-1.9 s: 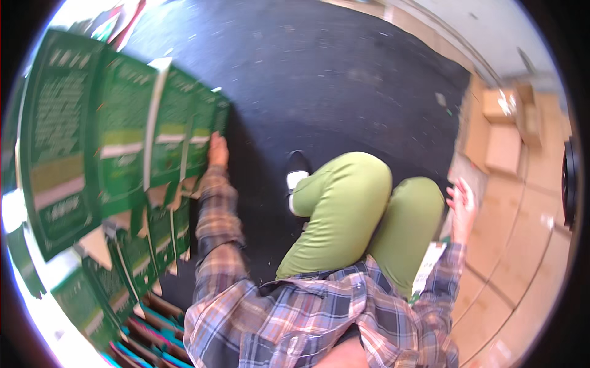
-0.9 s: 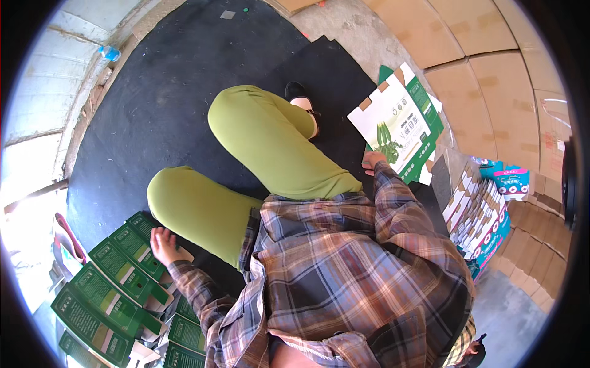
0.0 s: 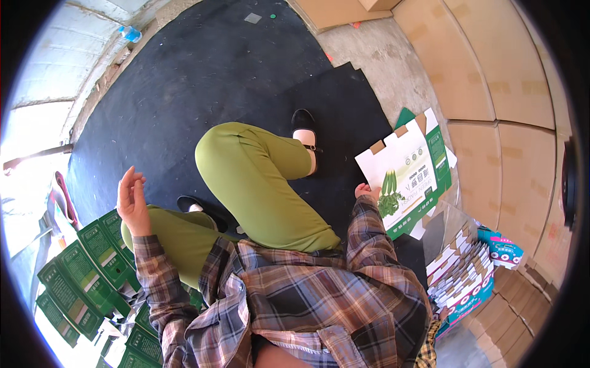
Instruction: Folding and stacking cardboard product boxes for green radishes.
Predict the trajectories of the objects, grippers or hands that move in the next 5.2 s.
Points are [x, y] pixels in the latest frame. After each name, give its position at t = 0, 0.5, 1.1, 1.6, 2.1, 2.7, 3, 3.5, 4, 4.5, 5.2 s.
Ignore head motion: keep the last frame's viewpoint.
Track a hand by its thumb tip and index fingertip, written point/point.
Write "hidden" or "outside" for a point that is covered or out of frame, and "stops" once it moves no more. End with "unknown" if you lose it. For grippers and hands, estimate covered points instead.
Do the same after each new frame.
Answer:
green and white radish box: [406, 175] [393, 184] [131, 115] [136, 179] [150, 181] [135, 178] [133, 181] [132, 187] [133, 197] [144, 188] [135, 194]
left hand: [136, 180]/[132, 166] [137, 168]/[134, 154] [102, 192]/[89, 187] [93, 214]/[95, 203] [122, 198]/[119, 190] [113, 211]/[112, 203] [115, 209]/[117, 200] [114, 197]/[87, 185] [143, 196]/[140, 183] [127, 201]/[113, 193] [157, 186]/[138, 172]
right hand: [381, 185]/[374, 184] [400, 153]/[393, 148] [292, 68]/[264, 67] [258, 60]/[250, 83] [217, 100]/[257, 52] [232, 97]/[231, 52] [242, 94]/[237, 83] [247, 110]/[242, 96] [251, 109]/[249, 96] [212, 125]/[218, 109] [215, 147]/[201, 118]

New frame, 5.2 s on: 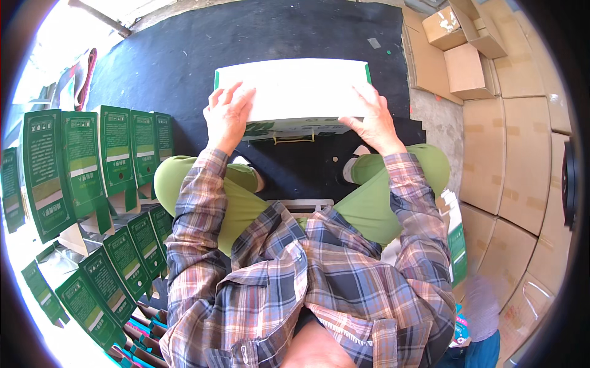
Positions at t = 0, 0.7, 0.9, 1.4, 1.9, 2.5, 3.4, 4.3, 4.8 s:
green and white radish box: [293, 97] [295, 103] [300, 111] [302, 112] [295, 99] [299, 113] [298, 114] [301, 109] [296, 100]
left hand: [254, 108]/[248, 81] [264, 132]/[260, 107] [249, 117]/[239, 92] [212, 89]/[232, 92] [219, 107]/[229, 109] [247, 123]/[240, 103] [266, 142]/[258, 108] [275, 142]/[275, 106] [279, 138]/[270, 105]
right hand: [347, 113]/[353, 86] [352, 118]/[355, 98] [379, 95]/[379, 89] [376, 95]/[365, 102] [369, 99]/[360, 102] [364, 105]/[361, 101] [348, 140]/[343, 104] [347, 139]/[342, 102] [359, 114]/[365, 78]

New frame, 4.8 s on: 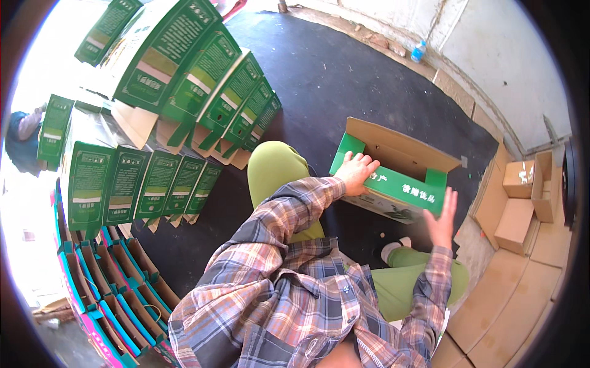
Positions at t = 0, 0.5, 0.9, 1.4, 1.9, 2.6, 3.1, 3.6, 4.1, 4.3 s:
green and white radish box: [395, 170] [334, 16] [118, 26] [112, 39] [115, 24] stops
green and white radish box: [438, 340] [438, 340] [438, 340] [438, 340] [438, 340] [438, 340] [425, 359] [434, 352] [500, 228] [472, 185]
left hand: [366, 189]/[378, 160] outside [66, 38]/[77, 31] [61, 71]/[73, 62] [111, 28]/[102, 20] [354, 181]/[363, 173] [353, 186]/[363, 179] [355, 193]/[365, 183] [355, 162]/[360, 140] [349, 127]/[335, 99]
right hand: [431, 210]/[452, 187] [465, 219]/[473, 208] [459, 216]/[465, 205] [458, 211]/[463, 200] [484, 253]/[487, 248] [368, 334]/[359, 330] [358, 349]/[353, 338] [405, 352]/[405, 346] [481, 305]/[478, 293] [486, 271]/[476, 264]

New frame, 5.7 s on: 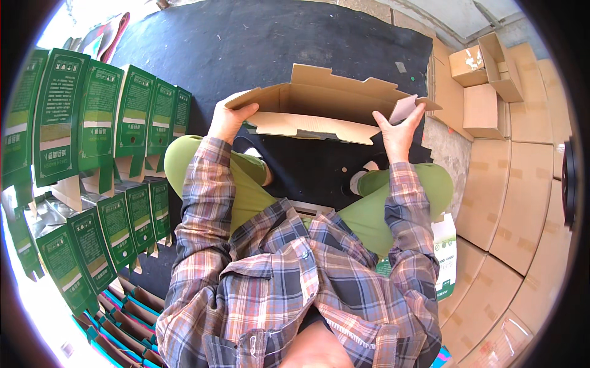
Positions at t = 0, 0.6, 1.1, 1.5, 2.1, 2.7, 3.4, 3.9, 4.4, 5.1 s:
green and white radish box: [327, 109] [311, 102] [312, 104] [311, 106] [309, 106] [308, 104] [309, 103] [308, 116] [314, 114] [323, 105]
left hand: [258, 103]/[256, 89] [216, 80]/[216, 79] [237, 73]/[241, 49] [266, 117]/[270, 86] [245, 97]/[231, 73] [262, 108]/[255, 81] [275, 129]/[275, 107] [236, 86]/[230, 77] [216, 82]/[233, 91] [244, 101]/[251, 106]
right hand: [381, 111]/[426, 102] [394, 121]/[397, 108] [391, 125]/[395, 113] [389, 122]/[395, 110] [372, 118]/[366, 106] [376, 112]/[372, 99] [354, 136]/[356, 114] [393, 108]/[390, 105] [404, 109]/[383, 113] [382, 129]/[377, 127]

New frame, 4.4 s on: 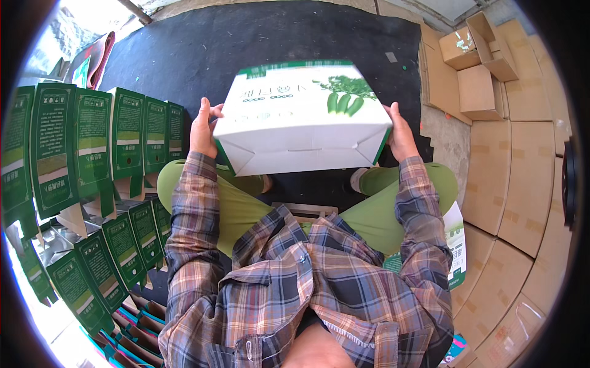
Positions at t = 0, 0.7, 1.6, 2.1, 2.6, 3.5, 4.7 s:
green and white radish box: [302, 118] [308, 108] [306, 115] [305, 118] [307, 116] [311, 111] [163, 155]
left hand: [202, 97]/[221, 103] [234, 112]/[242, 115] [261, 129]/[251, 105] [264, 129]/[263, 112] [272, 145]/[274, 114] [288, 142]/[291, 111] [185, 239]/[148, 227]
right hand: [395, 101]/[375, 108] [375, 124]/[370, 122] [373, 109]/[368, 105] [353, 144]/[355, 112] [355, 143]/[354, 113] [354, 142]/[353, 109] [368, 102]/[367, 92]

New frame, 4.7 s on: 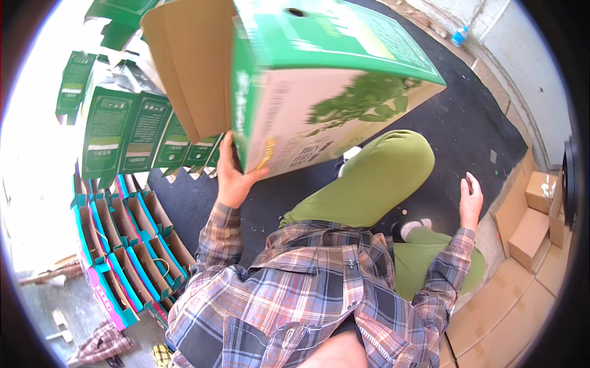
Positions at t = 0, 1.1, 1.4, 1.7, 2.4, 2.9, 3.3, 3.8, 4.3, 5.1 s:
green and white radish box: [300, 87] [72, 124] [77, 118] [74, 116] [82, 113] [82, 113] hidden hidden hidden hidden
green and white radish box: [453, 323] [453, 323] [453, 323] [453, 323] [453, 323] [453, 323] [453, 323] [446, 340] [445, 339] [461, 333]
left hand: [266, 167]/[239, 131] [36, 160]/[45, 149] [48, 145]/[55, 138] [53, 139]/[58, 135] [42, 145]/[44, 138] [407, 132]/[418, 131] [400, 147]/[406, 146] [390, 151]/[398, 149] [388, 151]/[396, 149] [388, 156]/[397, 154]
right hand: [466, 178]/[469, 171] [464, 181]/[467, 175] [467, 189]/[470, 184] [481, 195]/[484, 190] [510, 252]/[512, 247] [415, 301]/[415, 300] [382, 315]/[377, 311] [369, 309]/[358, 302] [369, 319]/[363, 311] [388, 276]/[406, 277]

